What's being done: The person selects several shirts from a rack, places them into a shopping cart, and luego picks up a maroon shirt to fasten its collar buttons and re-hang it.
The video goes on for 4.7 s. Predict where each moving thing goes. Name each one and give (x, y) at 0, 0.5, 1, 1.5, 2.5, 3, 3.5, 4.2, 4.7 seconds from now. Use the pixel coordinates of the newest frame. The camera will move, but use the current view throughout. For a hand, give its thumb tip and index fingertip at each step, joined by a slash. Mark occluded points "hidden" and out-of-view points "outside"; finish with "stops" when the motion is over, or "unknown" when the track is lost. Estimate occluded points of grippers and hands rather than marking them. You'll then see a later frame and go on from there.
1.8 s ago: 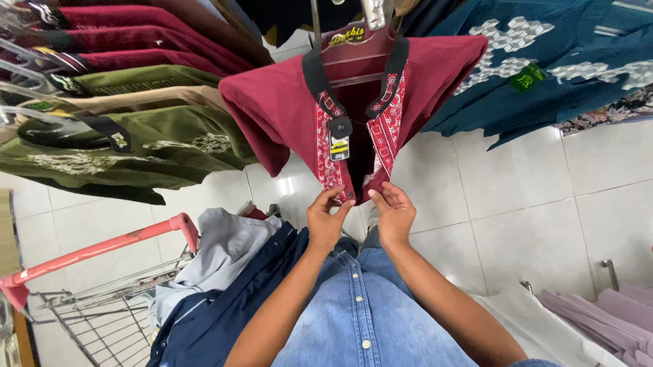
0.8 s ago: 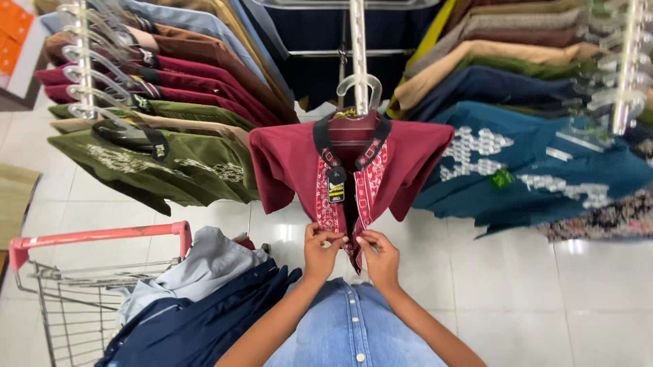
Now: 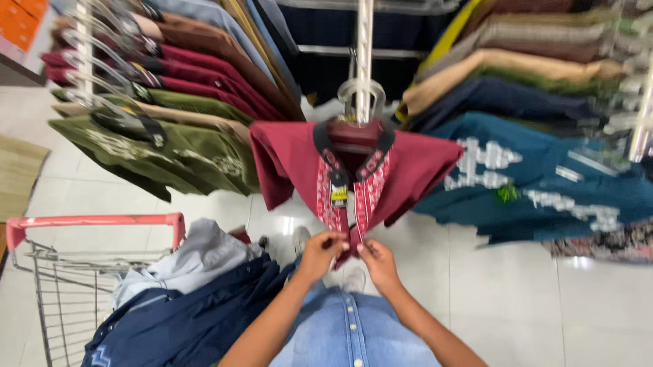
left hand: (346, 246)/(346, 237) (353, 248)/(352, 232) (344, 240)/(351, 234) (351, 243)/(354, 240) (351, 242)/(352, 236) (352, 240)/(353, 235) (353, 241)/(353, 237) (358, 238)/(357, 234) (352, 238)/(352, 235)

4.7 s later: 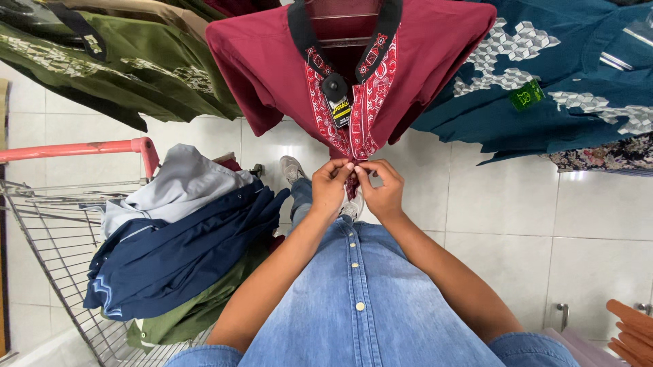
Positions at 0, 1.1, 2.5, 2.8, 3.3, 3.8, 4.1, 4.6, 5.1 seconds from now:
left hand: (351, 164)/(351, 160) (352, 172)/(356, 145) (342, 153)/(345, 149) (342, 154)/(349, 147) (347, 162)/(354, 138) (351, 168)/(358, 148) (354, 167)/(358, 153) (352, 155)/(351, 152) (351, 166)/(361, 157)
right hand: (356, 166)/(358, 165) (353, 160)/(373, 147) (363, 159)/(355, 153) (363, 158)/(355, 150) (360, 152)/(358, 139) (368, 145)/(365, 129) (362, 141)/(360, 130) (365, 151)/(352, 148) (353, 154)/(359, 146)

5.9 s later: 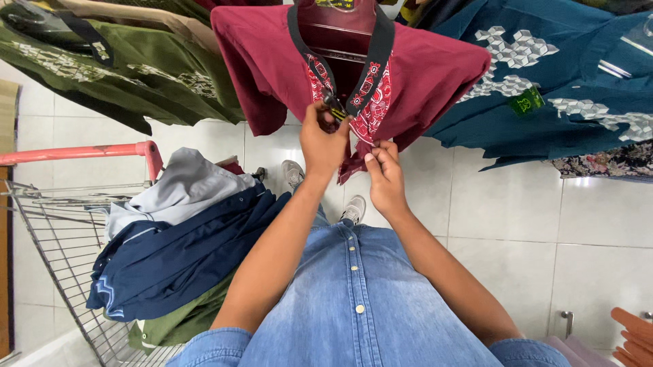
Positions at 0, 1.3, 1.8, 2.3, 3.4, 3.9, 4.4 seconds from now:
left hand: (351, 120)/(329, 103) (339, 131)/(328, 113) (347, 144)/(344, 138) (354, 153)/(356, 139) (354, 145)/(355, 140) stops
right hand: (370, 157)/(367, 164) (371, 156)/(366, 163) (363, 152)/(358, 155) (363, 149)/(362, 153) stops

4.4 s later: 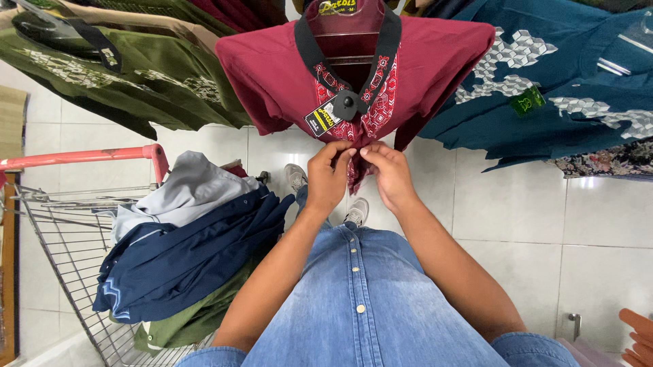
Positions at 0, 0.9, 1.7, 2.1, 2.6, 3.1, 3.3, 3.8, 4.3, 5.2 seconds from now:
maroon shirt with black collar on a hanger: (352, 95) (351, 88) (357, 87) (356, 90) (373, 77) (370, 75) (370, 77) (364, 84) (365, 86) (362, 79)
left hand: (352, 149)/(354, 145) (359, 151)/(359, 145) (359, 102)/(357, 97) (348, 107)/(348, 108) (374, 106)/(375, 104) (371, 103)/(372, 102) (366, 101)/(372, 98) (359, 113)/(369, 102) (357, 113)/(361, 101) (366, 106)/(358, 107)
right hand: (361, 152)/(361, 151) (382, 117)/(380, 113) (387, 119)/(383, 116) (382, 124)/(378, 121) (388, 113)/(387, 107) (396, 107)/(392, 107) (394, 108)/(389, 105) (384, 114)/(379, 110) (375, 117)/(370, 111) (370, 106)/(366, 105)

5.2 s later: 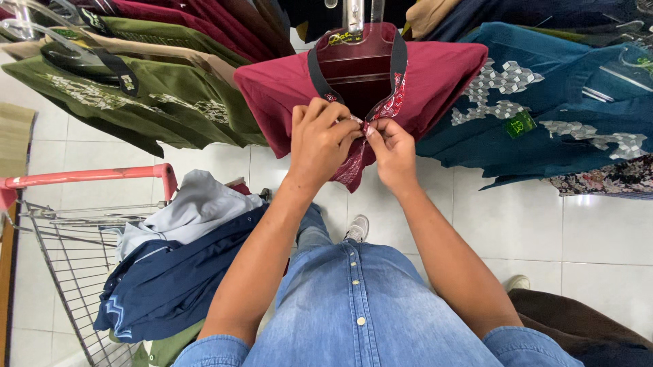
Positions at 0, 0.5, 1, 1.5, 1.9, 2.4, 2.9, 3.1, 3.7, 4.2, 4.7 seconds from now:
left hand: (363, 129)/(356, 130) (374, 139)/(370, 131) (359, 126)/(365, 122) (358, 126)/(361, 122) (360, 126)/(365, 124) (363, 128)/(362, 126) (353, 123)/(355, 120) (356, 123)/(348, 112) (352, 118)/(338, 123) (358, 127)/(343, 117) (347, 125)/(336, 126)

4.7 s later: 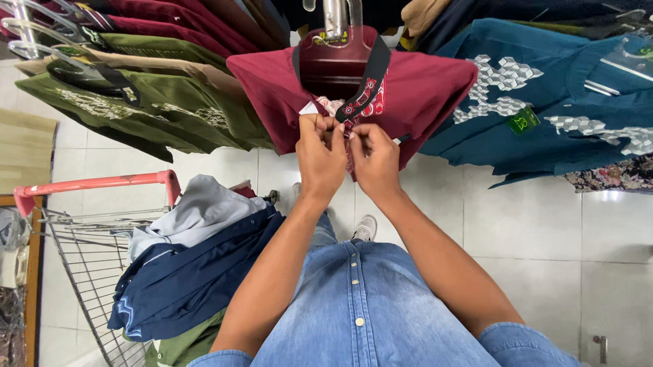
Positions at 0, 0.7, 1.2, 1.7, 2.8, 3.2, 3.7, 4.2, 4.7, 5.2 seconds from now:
maroon shirt with black collar on a hanger: (349, 104) (351, 106) (344, 106) (344, 103) (342, 89) (341, 100) (341, 106) (346, 114) stops
left hand: (337, 127)/(325, 129) (345, 130)/(323, 132) (338, 124)/(338, 135) (317, 128)/(310, 122) (240, 69)/(236, 57) (229, 68)/(226, 63) (211, 70)/(213, 84) (247, 147)/(238, 148) (258, 164)/(252, 162) (283, 175)/(285, 192)
right hand: (355, 134)/(353, 131) (360, 132)/(358, 130) (352, 130)/(349, 128) (356, 121)/(354, 120) (439, 64)/(446, 46) (454, 86)/(458, 54) (476, 82)/(487, 77) (471, 132)/(474, 123) (416, 152)/(421, 161) (395, 160)/(401, 158)

